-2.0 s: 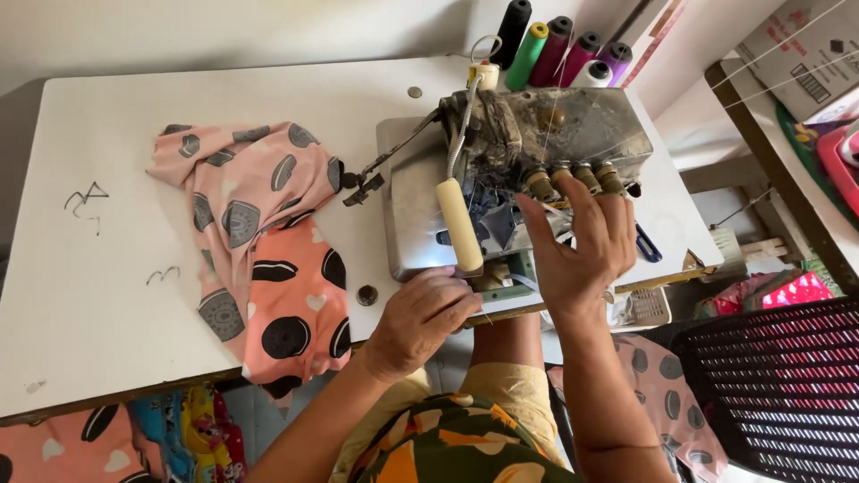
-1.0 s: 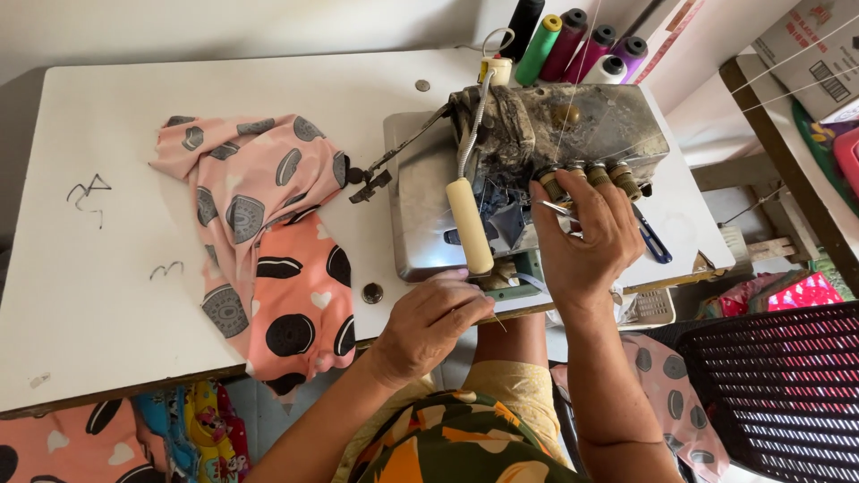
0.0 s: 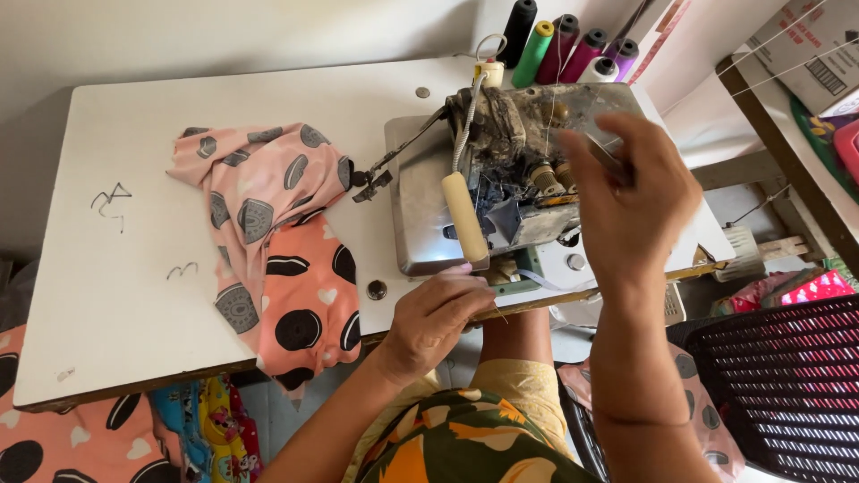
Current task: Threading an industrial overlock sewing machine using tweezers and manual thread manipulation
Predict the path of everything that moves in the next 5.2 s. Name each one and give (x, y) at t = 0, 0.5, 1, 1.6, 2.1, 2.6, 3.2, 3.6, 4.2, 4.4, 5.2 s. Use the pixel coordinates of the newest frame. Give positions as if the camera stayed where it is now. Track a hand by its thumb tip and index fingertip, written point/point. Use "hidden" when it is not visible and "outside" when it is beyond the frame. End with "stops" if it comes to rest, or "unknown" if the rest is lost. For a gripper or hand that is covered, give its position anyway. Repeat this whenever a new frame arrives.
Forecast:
metal tweezers: (604, 153) (537, 250) (580, 293) (531, 294) (630, 211) (632, 215) (631, 215) (630, 217) (530, 290) (525, 284) (536, 278)
white thread strand: (497, 309) (492, 241) (501, 243) (496, 239) (484, 249) (490, 244) (489, 245) (492, 246) (505, 242) (502, 244) (494, 247)
left hand: (485, 307)/(491, 292) (489, 264)/(493, 257) (488, 265)/(492, 274) (480, 267)/(479, 274) (459, 264)/(460, 264) (460, 263)/(462, 261) (462, 265)/(464, 257) (474, 263)/(474, 258) (498, 272)/(514, 265) (484, 271)/(503, 262) (481, 268)/(495, 266)
right hand: (557, 141)/(593, 126) (533, 274)/(527, 256) (566, 304)/(589, 293) (538, 308)/(538, 280) (638, 144)/(628, 158) (651, 146)/(633, 137) (631, 143)/(627, 139) (635, 163)/(635, 150) (536, 307)/(535, 272) (527, 300)/(530, 270) (543, 293)/(536, 287)

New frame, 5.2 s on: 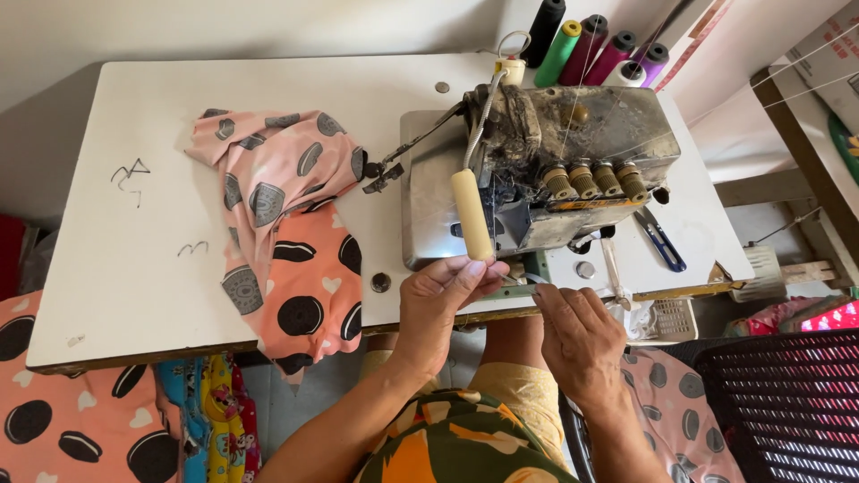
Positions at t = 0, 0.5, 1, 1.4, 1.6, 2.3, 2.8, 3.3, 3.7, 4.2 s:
metal tweezers: (537, 280) (517, 287) (516, 273) (522, 260) (519, 258) (510, 252) (503, 248) (502, 236) stops
white thread strand: (495, 246) (493, 249) (491, 269) hidden hidden hidden (488, 266) stops
left hand: (480, 267)/(495, 265) (474, 267)/(492, 269) (461, 271)/(470, 241) (459, 249)/(462, 238) (466, 250)/(462, 228) (451, 205)/(456, 161) (453, 205)/(463, 183) (474, 202)/(481, 199) stops
right hand: (543, 297)/(536, 290) (521, 300)/(524, 279) (530, 293)/(532, 277) (534, 285)/(532, 284) (532, 283)/(541, 303) (523, 273)/(535, 299) (516, 267)/(509, 287) (509, 256)/(509, 281) (509, 256)/(503, 275) (505, 256)/(501, 272)

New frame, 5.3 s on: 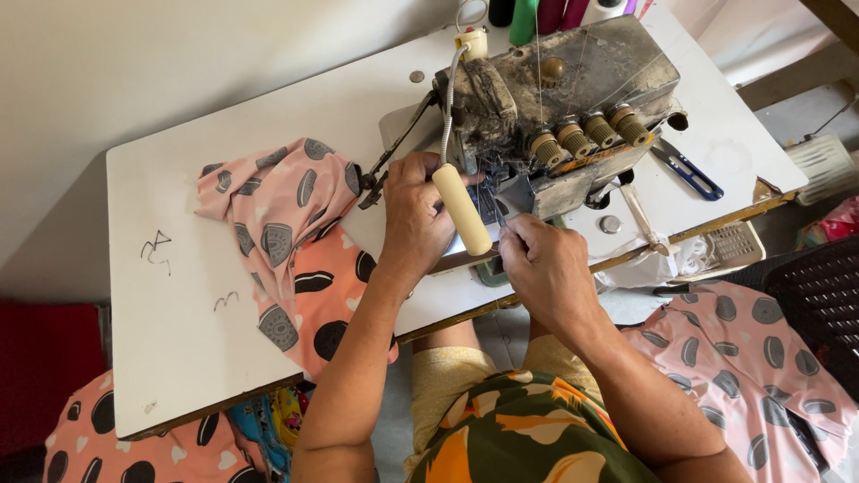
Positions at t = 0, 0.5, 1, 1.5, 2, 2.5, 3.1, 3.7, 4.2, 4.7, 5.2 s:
left hand: (464, 188)/(474, 184) (466, 184)/(472, 188) (450, 194)/(466, 184) (453, 208)/(468, 181) (453, 211)/(469, 182) (453, 209)/(469, 181) (438, 192)/(457, 173) (442, 185)/(444, 171) (470, 185)/(462, 180) (482, 177)/(464, 180) (482, 182)/(465, 179)

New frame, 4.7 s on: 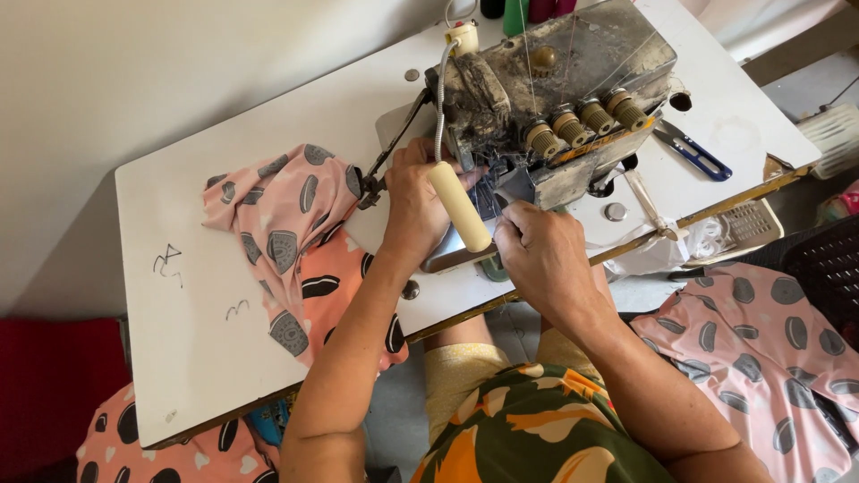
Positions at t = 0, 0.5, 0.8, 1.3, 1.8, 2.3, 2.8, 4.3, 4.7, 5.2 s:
metal tweezers: (498, 208) (495, 207) (494, 207) (495, 209) (500, 213) (503, 232) (511, 246) (512, 245) (521, 260) (523, 256)
white thread strand: hidden hidden hidden hidden (489, 221) (497, 238) (504, 242) stops
left hand: (480, 175)/(462, 179) (480, 180)/(463, 178) (479, 178)/(463, 180) (480, 177)/(460, 183) (472, 180)/(459, 182) (459, 208)/(464, 202) (501, 211)/(489, 211) (458, 226)/(480, 207) (505, 240)/(508, 234) (506, 236)/(512, 221)
right hand: (508, 222)/(511, 242) (508, 224)/(508, 240) (508, 223)/(507, 237) (506, 227)/(508, 241) (511, 232)/(519, 257) (523, 258)/(529, 291) (525, 273)/(529, 288) (527, 273)/(542, 301) (538, 297)/(540, 299) (542, 293)/(542, 287)

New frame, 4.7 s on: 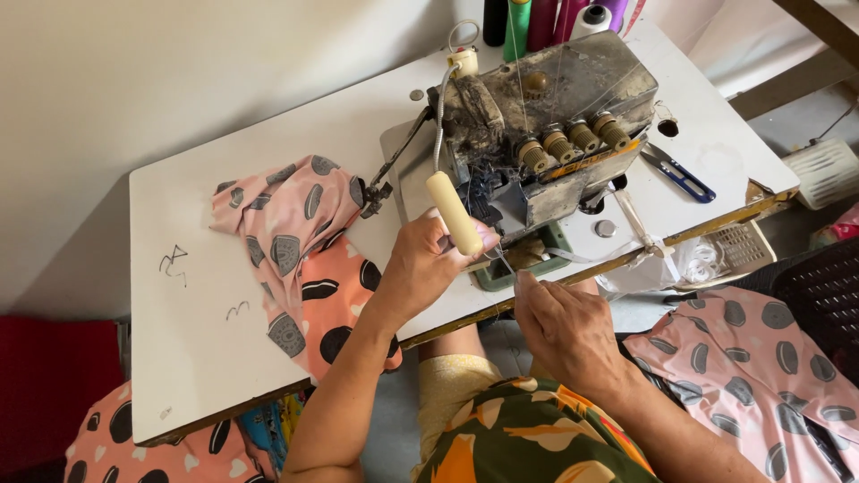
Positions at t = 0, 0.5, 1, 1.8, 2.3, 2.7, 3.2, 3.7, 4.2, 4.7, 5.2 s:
metal tweezers: (506, 263) (508, 259) (507, 264) (493, 227) (487, 219) stops
white thread strand: (494, 255) (491, 251) (490, 251) (485, 253) (482, 239) hidden hidden hidden hidden hidden hidden
left hand: (491, 243)/(494, 238) (491, 239)/(497, 225) (484, 243)/(496, 238) (455, 198)/(453, 188) (464, 201)/(464, 191) stops
right hand: (521, 298)/(523, 300) (525, 295)/(525, 289) (519, 292)/(520, 282) (506, 243)/(522, 272) (498, 239)/(504, 264) (497, 237)/(502, 262) (496, 237)/(503, 260) (496, 236)/(499, 262) (496, 236)/(502, 261) (498, 239)/(505, 257) (495, 234)/(490, 257)

